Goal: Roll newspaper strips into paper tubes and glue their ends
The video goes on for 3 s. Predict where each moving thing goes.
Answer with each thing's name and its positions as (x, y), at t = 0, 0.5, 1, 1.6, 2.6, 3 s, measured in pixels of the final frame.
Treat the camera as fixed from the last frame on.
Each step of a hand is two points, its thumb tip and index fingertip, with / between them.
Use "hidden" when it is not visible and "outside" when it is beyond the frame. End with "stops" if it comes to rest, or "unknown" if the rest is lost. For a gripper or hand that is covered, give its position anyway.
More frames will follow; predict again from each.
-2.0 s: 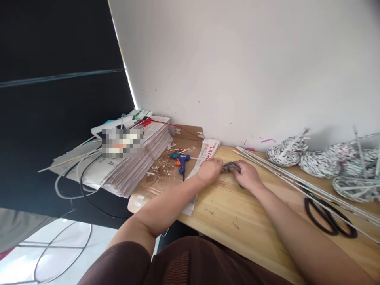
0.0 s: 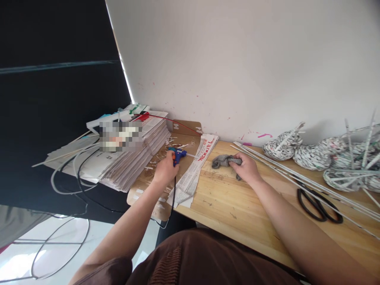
blue hot glue gun: (178, 155) (175, 155) (171, 152) stops
left hand: (178, 164)/(174, 155) (173, 164)/(172, 156) (168, 160)/(167, 154) (167, 159)/(167, 154) (204, 143)/(203, 143) (202, 139)/(202, 139)
right hand: (231, 161)/(233, 160) (230, 161)/(232, 160) (230, 162)/(232, 160) (233, 159)/(233, 158) (242, 156)/(240, 147) (231, 157)/(228, 156)

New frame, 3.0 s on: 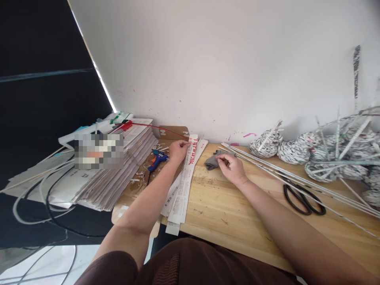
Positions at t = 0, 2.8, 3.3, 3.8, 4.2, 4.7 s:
long newspaper strip: (185, 180) (205, 180) (189, 206) (189, 212) (192, 208) (196, 200)
left hand: (189, 144)/(189, 144) (199, 193)/(194, 196) unknown
right hand: (218, 160)/(215, 159) (231, 149)/(229, 150) (226, 152)/(223, 153) (218, 156)/(211, 163) (213, 159)/(207, 166) (231, 152)/(218, 153)

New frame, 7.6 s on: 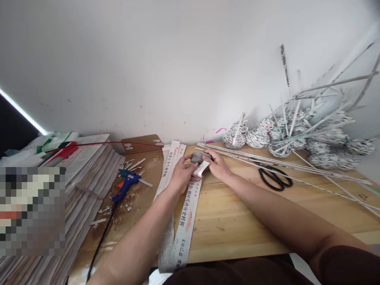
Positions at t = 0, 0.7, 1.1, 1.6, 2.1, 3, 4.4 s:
grey cloth rag: (199, 157) (209, 157) (205, 165) (206, 166) (200, 174) stops
left hand: (200, 163)/(196, 157) (192, 153)/(194, 157) (201, 160)/(202, 160) (201, 160)/(203, 162) (202, 161)/(202, 163) (200, 161)/(203, 162) (202, 161)/(202, 166)
right hand: (202, 157)/(200, 156) (212, 144)/(211, 151) (201, 166)/(198, 160) (201, 169)/(200, 167) (207, 154)/(208, 152) (204, 158)/(199, 155) (201, 159)/(200, 165)

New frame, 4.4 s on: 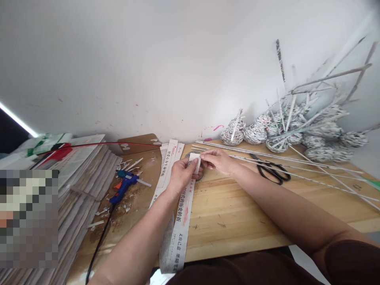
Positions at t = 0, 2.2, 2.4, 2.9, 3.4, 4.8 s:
left hand: (201, 158)/(201, 164) (202, 166)/(199, 165) (202, 165)/(199, 165) (203, 163)/(200, 167) stops

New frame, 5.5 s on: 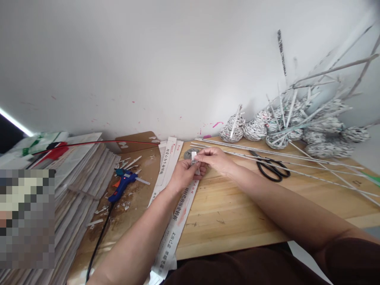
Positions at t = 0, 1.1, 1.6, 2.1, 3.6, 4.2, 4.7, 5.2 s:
left hand: (204, 161)/(204, 167) (208, 166)/(210, 170) (209, 166)/(210, 170) (210, 167)/(212, 173) stops

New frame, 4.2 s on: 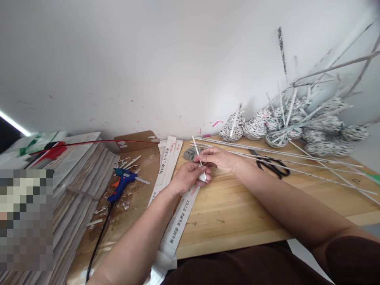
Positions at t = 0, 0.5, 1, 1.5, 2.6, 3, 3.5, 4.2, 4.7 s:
long newspaper strip: (183, 212) (183, 211) (184, 208) (185, 208) (186, 205) stops
left hand: (211, 167)/(211, 173) (211, 166)/(211, 173) (211, 168)/(210, 174) (216, 176)/(215, 184) (213, 172)/(212, 179) (211, 170)/(210, 176) (212, 170)/(211, 177) stops
right hand: (197, 158)/(197, 163) (197, 157)/(201, 160) (197, 158)/(202, 161) (205, 139)/(206, 146) (200, 154)/(200, 157) (198, 157)/(201, 160) stops

